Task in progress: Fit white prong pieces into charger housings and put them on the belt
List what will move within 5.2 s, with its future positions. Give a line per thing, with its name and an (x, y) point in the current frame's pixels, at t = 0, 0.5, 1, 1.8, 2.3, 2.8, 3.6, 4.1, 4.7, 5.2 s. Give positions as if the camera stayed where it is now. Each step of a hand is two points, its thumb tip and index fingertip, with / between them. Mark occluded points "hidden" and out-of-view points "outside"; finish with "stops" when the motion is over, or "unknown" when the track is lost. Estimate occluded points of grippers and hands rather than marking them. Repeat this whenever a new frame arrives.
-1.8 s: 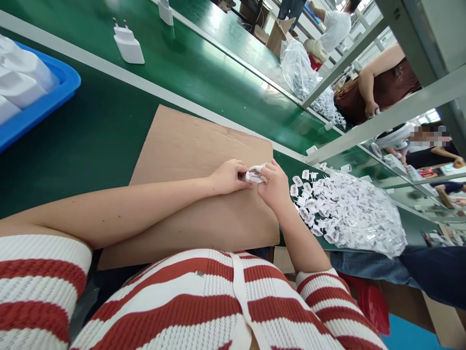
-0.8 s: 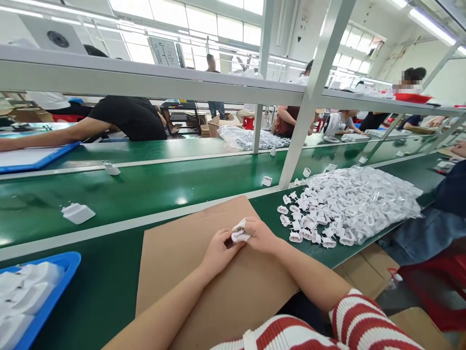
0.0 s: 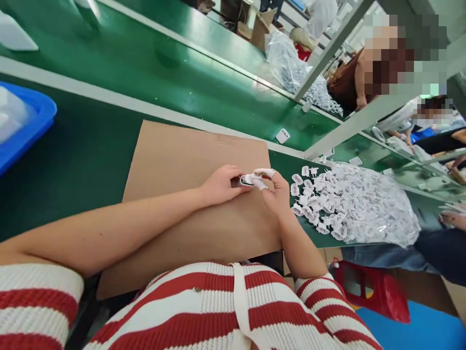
white charger housing: (245, 181) (242, 181) (243, 181) (241, 179) (194, 95) (168, 83) stops
white prong piece: (250, 179) (244, 179) (243, 180) (247, 175) (201, 91) (166, 73) stops
white charger housing: (282, 136) (282, 136) (282, 136) (282, 136) (282, 136) (273, 153) (257, 181) (250, 179) stops
white prong piece: hidden hidden hidden hidden hidden (255, 158) (259, 164) (256, 172) (260, 178) (261, 172)
left hand: (251, 187)/(248, 181) (251, 187)/(248, 182) (250, 187)/(248, 183) (248, 184)/(248, 176) (211, 103)/(200, 97) unknown
right hand: (256, 178)/(255, 172) (252, 179)/(252, 173) (253, 180)/(251, 175) (271, 176)/(277, 158) (287, 178)/(288, 170) (271, 171)/(275, 160) (272, 169)/(273, 163) (261, 175)/(262, 167) (260, 179)/(261, 174) (265, 174)/(264, 167)

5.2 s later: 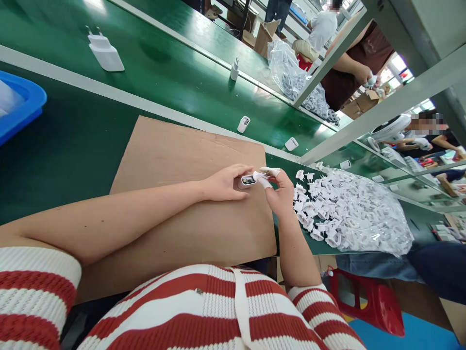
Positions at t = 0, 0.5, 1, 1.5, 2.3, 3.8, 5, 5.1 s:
white charger housing: (248, 181) (244, 181) (245, 181) (242, 180) (245, 180) (142, 95) stops
white prong piece: (257, 176) (249, 179) (251, 178) (249, 181) (248, 178) (171, 76) stops
white charger housing: (244, 123) (244, 123) (244, 123) (244, 123) (244, 123) (216, 109) (229, 164) (229, 164)
white charger housing: (291, 144) (291, 144) (291, 144) (291, 144) (291, 144) (234, 120) (231, 191) (230, 189)
white prong piece: hidden hidden hidden hidden hidden (289, 174) (256, 187) (254, 182)
left hand: (250, 194)/(256, 176) (252, 189)/(248, 186) (251, 189)/(248, 186) (251, 189)/(248, 187) (253, 189)/(248, 186) (235, 127)/(229, 119) (239, 200)/(239, 192) (240, 201)/(239, 192)
right hand: (261, 178)/(260, 170) (252, 181)/(246, 174) (258, 182)/(250, 174) (257, 182)/(248, 175) (254, 182)/(247, 174) (285, 178)/(289, 170) (254, 188)/(257, 177) (251, 194)/(255, 177)

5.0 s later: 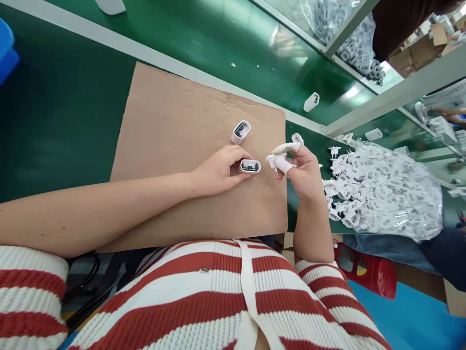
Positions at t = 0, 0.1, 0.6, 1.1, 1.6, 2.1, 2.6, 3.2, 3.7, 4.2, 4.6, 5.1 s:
white charger housing: (250, 166) (249, 166) (244, 166) (237, 167) (233, 168) (229, 167) (228, 167) (242, 174) (254, 169) outside stops
white prong piece: (273, 161) (271, 153) (249, 161) (239, 167) (229, 167) (229, 165) (230, 165) (248, 171) (256, 162) outside stops
white charger housing: (312, 102) (312, 102) (312, 102) (312, 102) (312, 102) (312, 102) (312, 102) (312, 102) (312, 102) (312, 102) (186, 23) (248, 164)
left hand: (253, 175)/(252, 166) (253, 175)/(253, 165) (253, 174)/(252, 166) (253, 174)/(252, 169) (254, 175)/(254, 171) (253, 175)/(251, 173) (254, 175)/(250, 175) (251, 158)/(248, 169) (247, 163)/(246, 152) unknown
right hand: (271, 163)/(274, 149) (268, 169)/(272, 148) (261, 158)/(263, 152) (251, 167)/(251, 159) (257, 165)/(254, 158) (256, 166)/(251, 161) (259, 165)/(253, 163) (255, 165)/(253, 164) (278, 151)/(283, 132) (290, 145)/(293, 138) (284, 151)/(291, 130) (283, 145)/(278, 143)

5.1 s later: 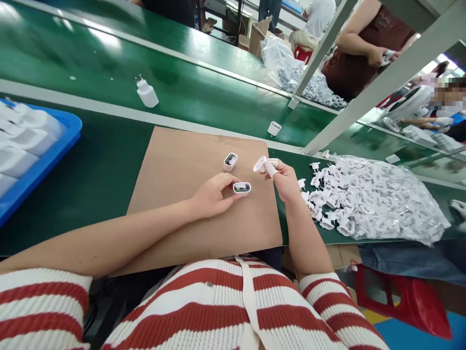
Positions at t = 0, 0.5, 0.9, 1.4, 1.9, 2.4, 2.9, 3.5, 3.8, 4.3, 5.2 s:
white charger housing: (242, 188) (232, 188) (226, 189) (221, 189) (219, 199) (197, 107) (4, 55) stops
white prong piece: (260, 164) (232, 185) (226, 186) (223, 187) (227, 193) (194, 100) outside stops
white charger housing: (275, 128) (275, 128) (275, 128) (275, 128) (275, 128) (275, 128) (215, 110) (242, 192) (247, 188) (249, 188) (241, 187)
white prong piece: hidden hidden hidden hidden hidden (291, 180) (280, 166) (273, 176) (255, 177) (240, 182) (232, 184)
left hand: (243, 195)/(241, 187) (245, 195)/(243, 188) (245, 194)/(239, 191) (245, 194)/(238, 191) (244, 197)/(242, 188) (205, 112)/(193, 107) (230, 112)/(210, 103) (254, 199)/(241, 187) (251, 202)/(245, 182) (252, 194)/(252, 186) (249, 192)/(249, 190)
right hand: (262, 166)/(259, 165) (245, 186)/(242, 175) (242, 187)/(237, 181) (245, 185)/(241, 185) (250, 184)/(250, 170) (290, 181)/(284, 173) (276, 166)/(280, 159) (272, 170)/(269, 165) (260, 178)/(259, 169) (254, 184)/(251, 178) (252, 183)/(251, 185)

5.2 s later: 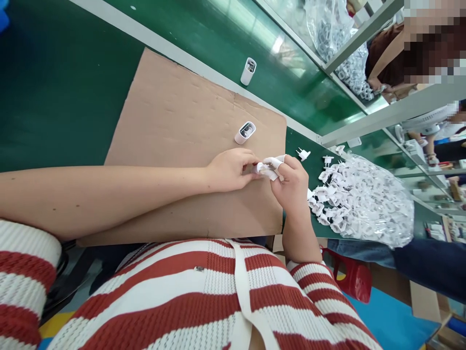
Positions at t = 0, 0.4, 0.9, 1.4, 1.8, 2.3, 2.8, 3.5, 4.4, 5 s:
white charger housing: (258, 169) (254, 168) (250, 166) (265, 175) (283, 102) outside stops
white prong piece: (262, 168) (255, 165) (249, 160) (273, 173) (286, 94) outside stops
white charger housing: (248, 71) (248, 71) (248, 71) (248, 71) (248, 71) (245, 92) (240, 116) (246, 168) (268, 183) (230, 50)
white prong piece: (304, 155) (304, 155) (304, 155) (304, 155) (303, 158) (316, 146) (307, 157) (250, 166) (265, 174) (226, 39)
left hand: (261, 176)/(260, 173) (261, 176)/(261, 172) (260, 175)/(259, 174) (261, 176)/(261, 170) (262, 118)/(261, 102) (202, 38)/outside (236, 123)/(231, 104) (253, 175)/(250, 173) (246, 172)/(251, 162) (223, 67)/(215, 46)
right hand: (268, 167)/(265, 168) (268, 168)/(264, 164) (270, 169)/(263, 167) (269, 170)/(264, 171) (299, 158)/(305, 145) (306, 150)/(308, 139) (290, 154)/(292, 145) (257, 168)/(247, 159) (289, 198)/(291, 177) (295, 163)/(295, 156)

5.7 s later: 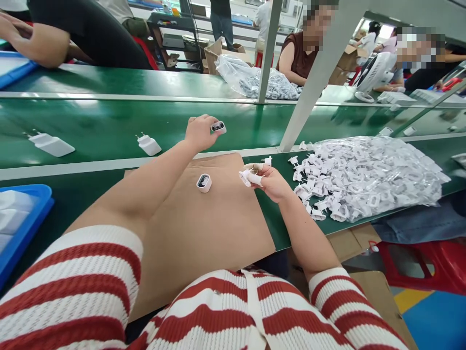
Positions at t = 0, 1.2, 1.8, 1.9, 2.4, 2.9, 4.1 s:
white charger housing: (218, 127) (205, 210) (209, 210) (209, 209) (205, 211) (212, 208) (169, 146)
white prong piece: (245, 177) (224, 204) (227, 200) (226, 200) (222, 204) (224, 200) (165, 139)
white prong piece: (267, 161) (267, 161) (267, 161) (267, 161) (267, 161) (267, 161) (248, 179)
left hand: (226, 130)/(219, 130) (232, 209)/(226, 210) (232, 210)/(230, 209) (232, 210)/(231, 209) (232, 209)/(229, 210) (230, 208)/(224, 210) (200, 201)/(206, 169)
right hand: (245, 177)/(243, 169) (234, 201)/(222, 201) (233, 201)/(222, 197) (233, 199)/(222, 195) (234, 204)/(225, 206) (230, 203)/(224, 202) (239, 180)/(247, 177)

